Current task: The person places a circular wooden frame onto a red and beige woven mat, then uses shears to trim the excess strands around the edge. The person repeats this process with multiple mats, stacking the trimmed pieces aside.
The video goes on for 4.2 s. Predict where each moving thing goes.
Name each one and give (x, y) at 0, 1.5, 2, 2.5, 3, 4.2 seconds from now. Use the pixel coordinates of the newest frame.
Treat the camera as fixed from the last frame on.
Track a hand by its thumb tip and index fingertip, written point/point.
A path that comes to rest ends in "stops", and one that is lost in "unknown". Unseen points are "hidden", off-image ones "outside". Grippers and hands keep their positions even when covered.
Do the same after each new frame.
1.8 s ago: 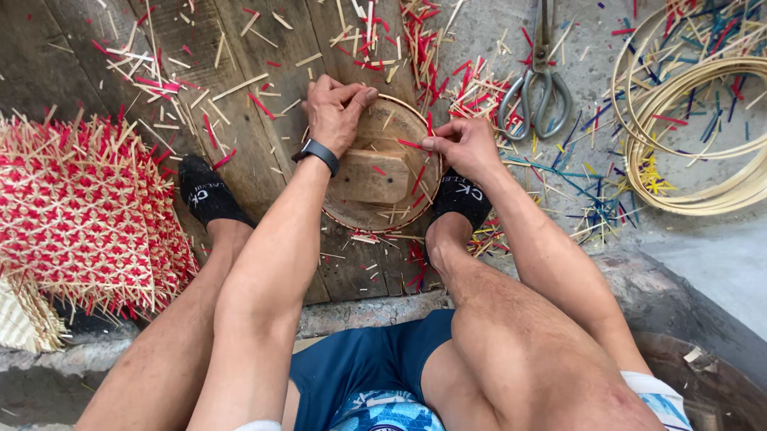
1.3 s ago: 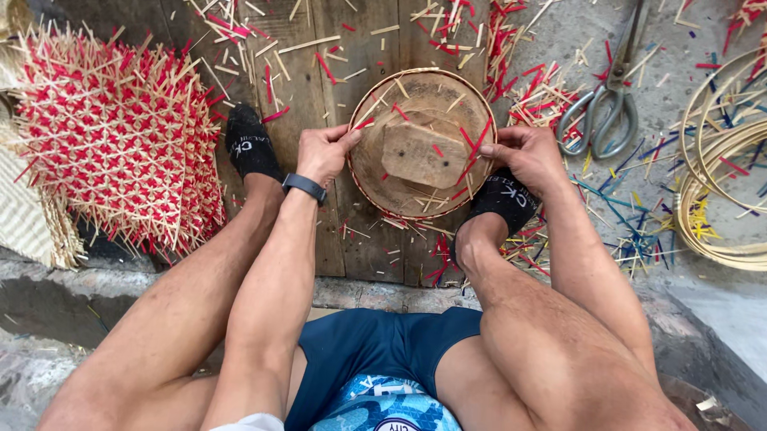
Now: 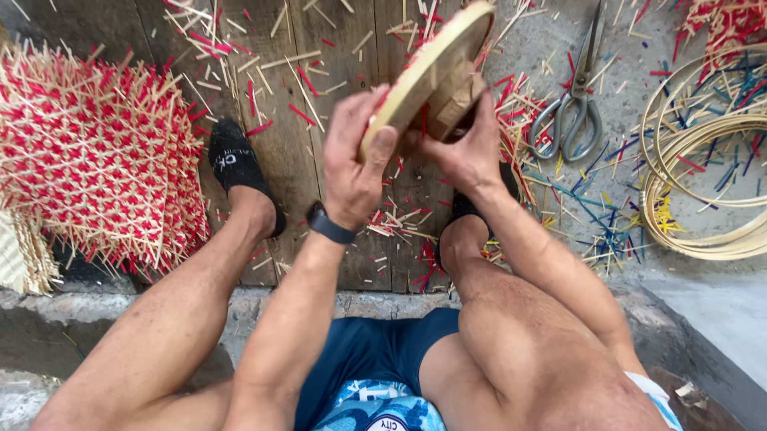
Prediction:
round wooden mold: (441, 86) (388, 89) (388, 89) (388, 89) hidden hidden
red and beige woven mat: (86, 153) (86, 153) (88, 143) (80, 142) (371, 88) (370, 102)
left hand: (399, 139)/(379, 90) (309, 79)/(303, 66) (164, 149)/(146, 152) (71, 93)/(80, 99) (387, 199)/(391, 180) (365, 208)/(396, 144)
right hand: (410, 135)/(457, 74) (461, 116)/(446, 101) (466, 135)/(459, 130) (465, 135)/(457, 129) (478, 111)/(471, 102) (671, 194)/(672, 193)

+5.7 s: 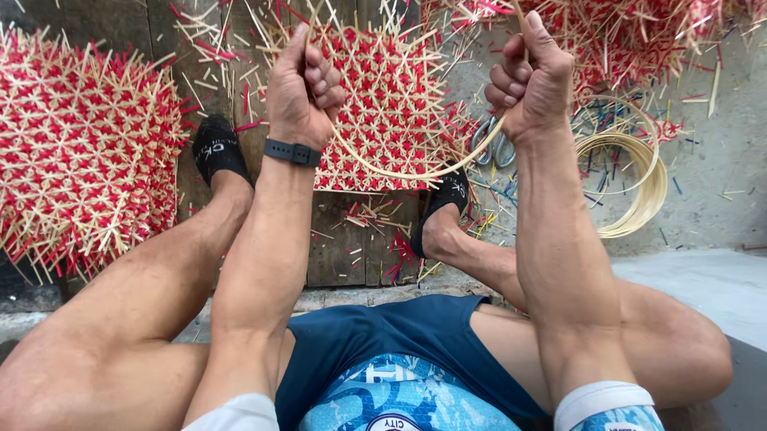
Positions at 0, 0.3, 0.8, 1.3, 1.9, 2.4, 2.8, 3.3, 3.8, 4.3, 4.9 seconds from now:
thin bamboo hoop: (413, 72) (397, 66) (345, 73) (436, 167) (456, 183) (400, 26) (378, 99) (359, 115) stops
left hand: (295, 25)/(305, 60) (280, 30)/(302, 51) (282, 21)/(303, 29) (362, 40)/(401, 115) (371, 53)/(379, 122) (265, 18)/(292, 36) (277, 27)/(283, 61) (295, 114)/(290, 106) (294, 116)/(289, 109) (295, 115)/(291, 107) (296, 113)/(292, 101)
right hand: (538, 14)/(511, 52) (500, 43)/(480, 43) (376, 153)/(361, 141) (396, 108)/(396, 87) (403, 120)/(394, 105) (528, 11)/(499, 54) (482, 36)/(478, 79) (418, 109)/(423, 97) (418, 112)/(424, 105) (418, 110)/(422, 103) (417, 115)/(423, 109)

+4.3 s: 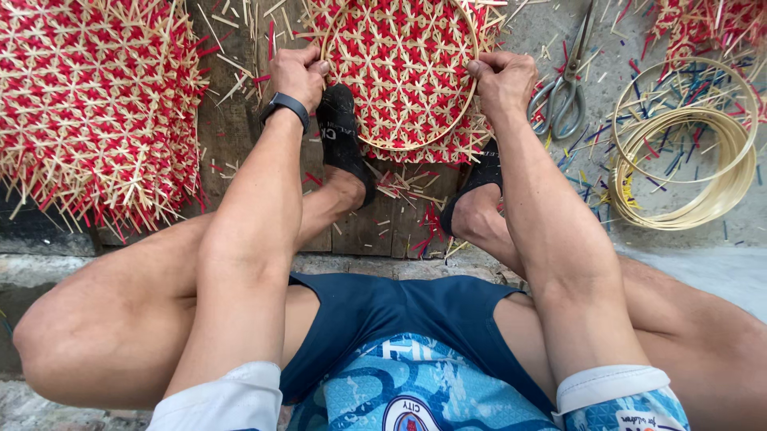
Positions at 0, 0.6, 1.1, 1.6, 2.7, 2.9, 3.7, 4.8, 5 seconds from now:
round wooden mold: hidden hidden hidden hidden (385, 86) (390, 82) (394, 79) (410, 89) (412, 91)
red and beige woven mat: (399, 69) (399, 69) (405, 60) (400, 63) (387, 86) (390, 82) (394, 79) (410, 92) (412, 94)
large metal shears: (568, 77) (568, 77) (568, 77) (568, 77) (563, 79) (558, 82) (471, 83) (497, 86) (484, 71)
right hand: (472, 63)/(478, 54) (470, 68)/(478, 61) (393, 138)/(377, 86) outside/(443, 37) (523, 120)/(556, 105) (528, 126)/(559, 111) (447, 116)/(456, 128) (508, 103)/(521, 97) (501, 99)/(525, 84)

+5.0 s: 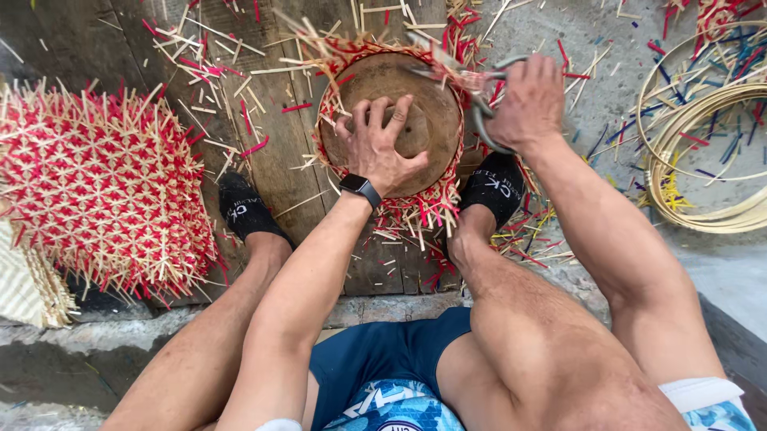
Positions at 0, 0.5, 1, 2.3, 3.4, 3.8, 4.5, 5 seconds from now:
round wooden mold: (393, 123) (394, 132) (401, 137) (398, 133) (402, 144) (397, 136) (398, 142) (397, 145)
red and beige woven mat: (393, 126) (394, 135) (401, 137) (396, 133) (402, 143) (397, 136) (398, 142) (397, 145)
large metal shears: (471, 81) (479, 75) (488, 81) (488, 74) (490, 88) (484, 87) (468, 83) (476, 89)
left hand: (423, 158)/(411, 96) (412, 181)/(429, 124) (418, 185)/(428, 123) (413, 173)/(401, 103) (398, 191)/(424, 124) (432, 181)/(410, 113) (408, 196)/(421, 149) (403, 197)/(421, 145)
right hand: (501, 104)/(526, 82) (513, 90)/(524, 79) (524, 90)/(535, 78) (512, 92)/(537, 75) (509, 99)/(526, 77) (513, 92)/(529, 76) (504, 80)/(508, 76) (507, 88)/(519, 84)

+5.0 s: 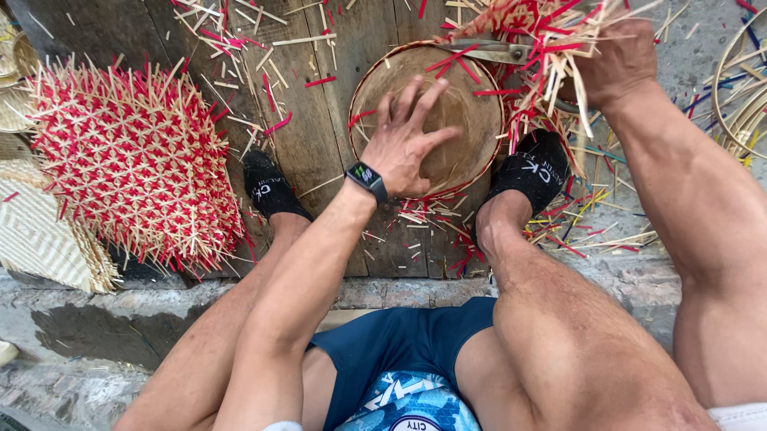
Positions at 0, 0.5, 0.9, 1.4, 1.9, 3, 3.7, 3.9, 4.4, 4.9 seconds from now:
round wooden mold: (428, 120) (428, 128) (431, 132) (431, 138) (431, 138) (432, 133) (423, 85) (406, 75) (486, 78) (539, 138)
red and beige woven mat: (428, 120) (428, 128) (430, 132) (431, 138) (431, 138) (432, 133) (423, 85) (406, 75) (479, 52) (349, 68)
thin bamboo hoop: hidden hidden hidden hidden hidden (432, 133) (423, 85) (406, 75) (487, 61) (349, 68)
large metal shears: (521, 54) (518, 42) (508, 82) (497, 78) hidden outside stops
left hand: (433, 177)/(455, 120) (442, 170)/(452, 96) (445, 171)/(452, 98) (437, 185)/(468, 118) (438, 113)/(424, 66) (365, 136)/(359, 132) (396, 147)/(397, 141) (375, 144)/(359, 113) (446, 120)/(426, 62) (270, 88)/(295, 80)
right hand: (558, 53)/(573, 47) (550, 59)/(569, 44) (533, 109)/(568, 53) (534, 93)/(561, 55) unknown

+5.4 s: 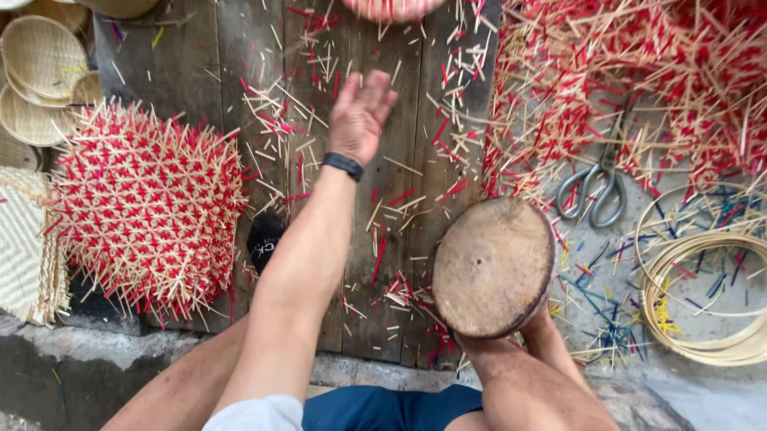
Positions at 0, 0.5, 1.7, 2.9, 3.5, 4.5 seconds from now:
round wooden mold: (493, 267) (452, 198) (408, 188) (408, 188) (408, 188) hidden
red and beige woven mat: (144, 206) (144, 206) (175, 179) (173, 180) (339, 142) (419, 183)
left hand: (376, 94)/(367, 79) (293, 185)/(268, 158) (257, 187)/(217, 165) (253, 195)/(242, 194) (337, 215)/(335, 214) (400, 257)/(428, 207)
right hand: (529, 263)/(507, 250) (524, 221)/(490, 207) (461, 240)/(451, 242) (460, 239)/(448, 239) (517, 218)/(489, 213) (495, 210)/(500, 198)

